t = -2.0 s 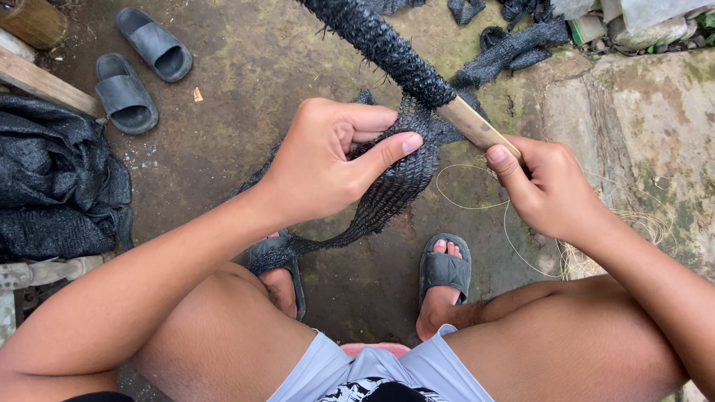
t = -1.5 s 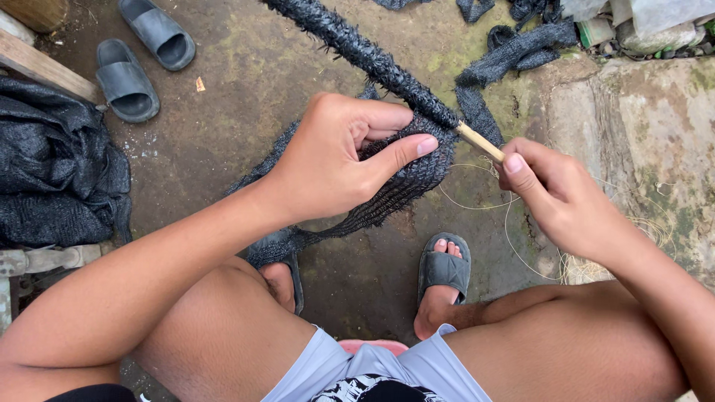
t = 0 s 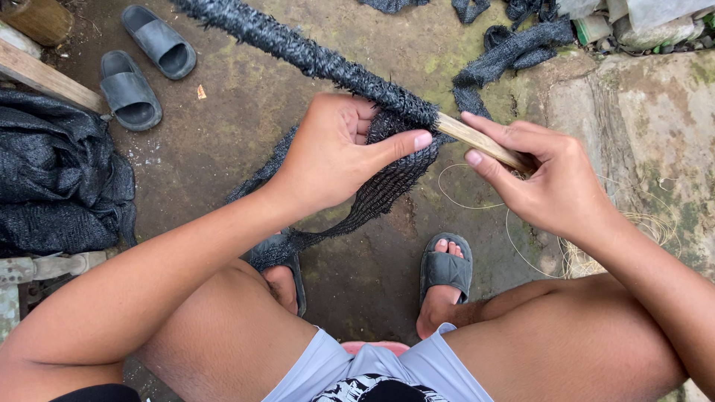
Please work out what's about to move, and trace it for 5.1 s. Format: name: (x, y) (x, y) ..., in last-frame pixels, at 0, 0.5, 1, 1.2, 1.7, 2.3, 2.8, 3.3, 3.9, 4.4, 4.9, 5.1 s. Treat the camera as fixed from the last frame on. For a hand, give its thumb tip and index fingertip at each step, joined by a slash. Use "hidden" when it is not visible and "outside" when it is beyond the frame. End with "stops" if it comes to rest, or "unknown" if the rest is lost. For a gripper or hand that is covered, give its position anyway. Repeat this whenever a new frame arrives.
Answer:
bamboo stick partly wrapped in black mesh: (436, 121) (432, 131) (439, 112) (447, 96) (452, 76) (458, 90) (439, 104) (448, 117) (433, 119) (437, 140) (441, 141) (449, 128)
long black mesh strip: (383, 186) (381, 191) (373, 176) (369, 175) (372, 179) (378, 190) (374, 191) (374, 190) (369, 190) (373, 196) (367, 194) (366, 188)
left hand: (422, 139)/(415, 137) (425, 139)/(420, 127) (412, 125)/(409, 130) (408, 126)/(408, 130) (416, 121)/(420, 128) (426, 133)/(412, 147) (422, 127)/(366, 151) (425, 130)/(394, 152) (421, 108)/(405, 140) (419, 137)/(430, 119) (409, 142)/(396, 138) (400, 122)/(355, 142)
right hand: (475, 163)/(469, 117) (479, 161)/(491, 165) (497, 161)/(500, 194) (503, 150)/(499, 184) (499, 136)/(496, 172) (521, 138)/(502, 177) (490, 150)/(490, 170) (476, 163)/(503, 171) (471, 154)/(511, 166) (464, 196)/(469, 193) (481, 166)/(494, 199) (487, 158)/(491, 191)

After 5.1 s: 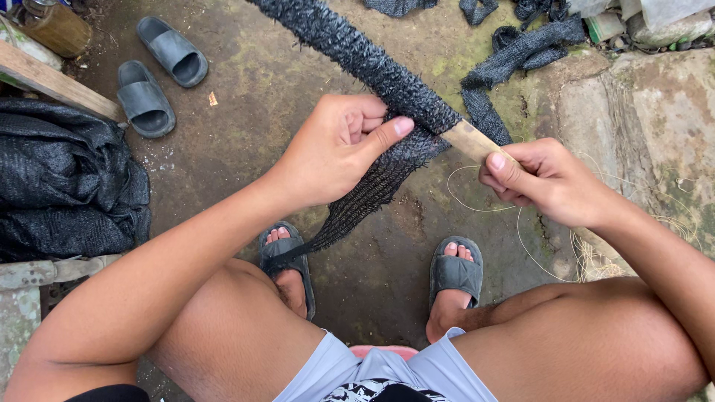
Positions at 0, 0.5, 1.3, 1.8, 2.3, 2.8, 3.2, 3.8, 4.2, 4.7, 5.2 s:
bamboo stick partly wrapped in black mesh: (456, 131) (458, 114) (467, 125) (452, 125) (444, 133) (450, 135) (450, 115) (447, 115) (436, 125) (425, 112) (433, 106)
long black mesh strip: (372, 192) (369, 193) (374, 203) (371, 201) (365, 197) (366, 196) (361, 192) (374, 198) (379, 206) (373, 188) (363, 183)
left hand: (405, 126)/(361, 146) (406, 131)/(390, 146) (421, 150)/(413, 157) (428, 131)/(415, 147) (421, 122)/(409, 141) (416, 143)/(381, 153) (414, 130)/(421, 130) (418, 134)/(378, 152) (421, 143)/(375, 162) (413, 98)/(400, 131) (413, 102)/(375, 129)
right hand: (494, 160)/(499, 194) (488, 150)/(492, 179) (490, 156)/(511, 157) (476, 177)/(506, 150) (468, 177)/(477, 181) (496, 164)/(508, 201) (490, 154)/(493, 186) (479, 155)/(500, 175) (479, 166)/(503, 161) (447, 181)/(482, 150) (498, 158)/(504, 194)

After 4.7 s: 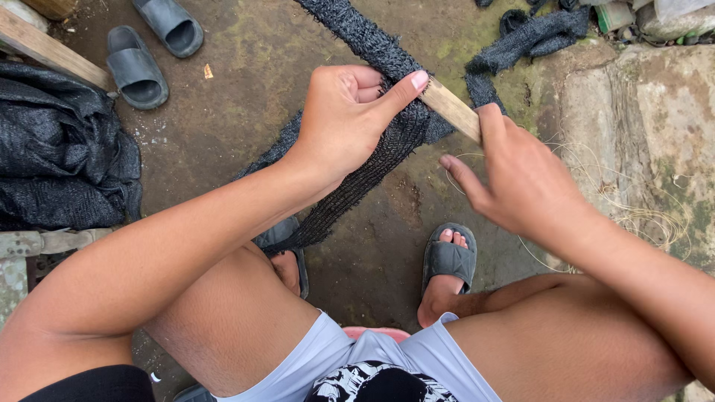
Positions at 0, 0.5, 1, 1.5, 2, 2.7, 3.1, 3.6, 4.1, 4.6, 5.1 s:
bamboo stick partly wrapped in black mesh: (430, 92) (439, 86) (445, 90) (451, 81) (448, 75) (441, 77) (432, 75) (433, 76) (437, 96) (449, 75) (443, 71)
long black mesh strip: (374, 168) (364, 162) (356, 158) (355, 167) (360, 169) (360, 178) (360, 169) (361, 158) (365, 166) (359, 164) (356, 168)
left hand: (420, 75)/(404, 109) (420, 79)/(379, 107) (416, 97)/(378, 108) (412, 108)/(392, 115) (416, 105)/(366, 113) (424, 102)/(370, 109) (429, 91)/(390, 101) (418, 63)/(401, 96) (420, 104)/(419, 98) (419, 100)/(424, 94) (418, 97)/(419, 97)
right hand: (448, 165)/(485, 134) (501, 143)/(504, 181) (508, 138)/(517, 176) (512, 135)/(510, 174) (507, 127)/(497, 164) (494, 138)/(512, 142) (482, 149)/(518, 139) (478, 154)/(505, 135) (503, 158)/(505, 191) (511, 146)/(500, 178) (492, 142)/(492, 169)

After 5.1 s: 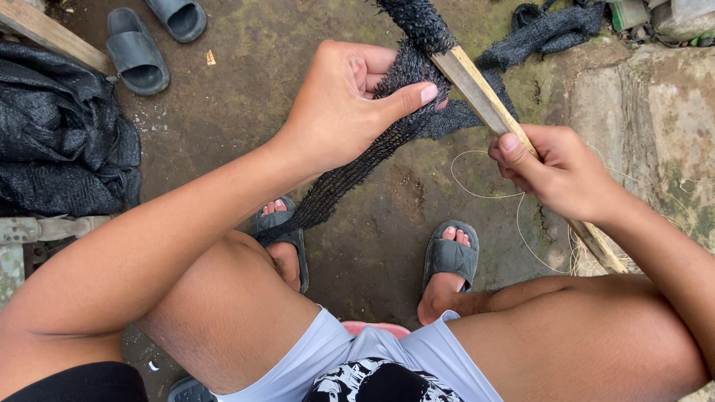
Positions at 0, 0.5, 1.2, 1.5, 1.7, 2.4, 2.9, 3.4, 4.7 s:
bamboo stick partly wrapped in black mesh: (455, 66) (446, 74) (441, 86) (438, 93) (433, 92) (452, 103) (465, 78) (462, 81) (452, 93)
left hand: (431, 93)/(432, 93) (428, 97)/(432, 97) (424, 106)/(428, 101) (421, 89)/(425, 93) (417, 84)/(419, 88) (425, 103)/(422, 102) (429, 98)/(438, 101) (433, 90)/(438, 103) (435, 85)/(434, 101)
right hand: (503, 142)/(500, 169) (496, 140)/(511, 154) (500, 142)/(532, 126) (473, 162)/(513, 123) (463, 163)/(500, 124) (490, 150)/(504, 180) (496, 129)/(510, 159) (486, 129)/(505, 150) (461, 160)/(499, 127)

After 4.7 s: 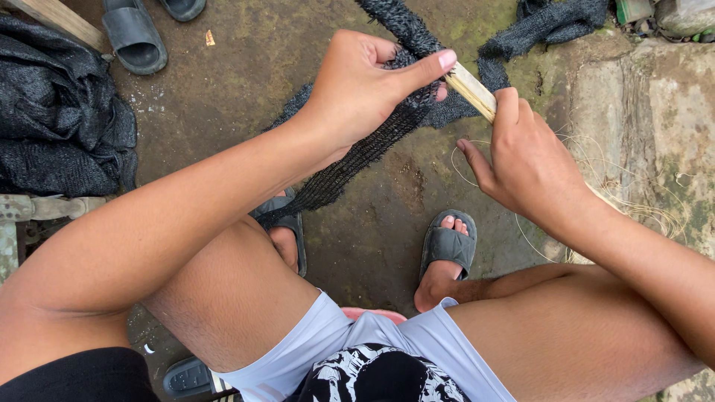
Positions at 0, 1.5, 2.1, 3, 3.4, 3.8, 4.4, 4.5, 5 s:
bamboo stick partly wrapped in black mesh: (458, 76) (475, 56) (458, 66) (436, 44) (412, 41) (402, 41) (397, 41) (414, 48) (442, 70)
long black mesh strip: (366, 150) (360, 137) (372, 142) (353, 116) (338, 112) (336, 112) (338, 115) (344, 117) (353, 130)
left hand: (442, 65)/(439, 83) (431, 71)/(440, 60) (431, 81)/(422, 89) (401, 10)/(410, 35) (379, 8)/(386, 33) (377, 19)/(384, 40) (382, 24)/(391, 44) (391, 30)/(400, 49) (412, 54)/(411, 76)
right hand: (464, 146)/(503, 113) (499, 111)/(504, 143) (488, 122)/(507, 118) unknown

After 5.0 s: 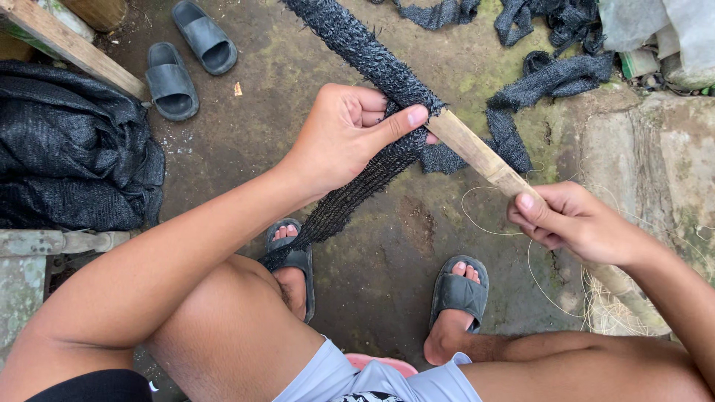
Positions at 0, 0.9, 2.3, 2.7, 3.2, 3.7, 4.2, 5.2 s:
bamboo stick partly wrapped in black mesh: (449, 128) (475, 104) (450, 118) (432, 121) (444, 122) (469, 114) (472, 120) (447, 131)
long black mesh strip: (363, 184) (357, 178) (356, 190) (347, 181) (339, 176) (352, 179) (362, 183) (352, 190)
left hand: (420, 119)/(419, 136) (412, 121)/(424, 114) (414, 125)/(421, 127) (402, 103)/(404, 120) (397, 100)/(405, 103) (413, 120)/(417, 117) (426, 117)/(429, 116) (407, 96)/(412, 113)
right hand: (526, 199)/(532, 233) (535, 181)/(528, 209) (504, 186)/(532, 172) (487, 205)/(519, 175) (527, 203)/(536, 236) (539, 190)/(532, 223) (522, 191)/(541, 224) (485, 214)/(526, 195)

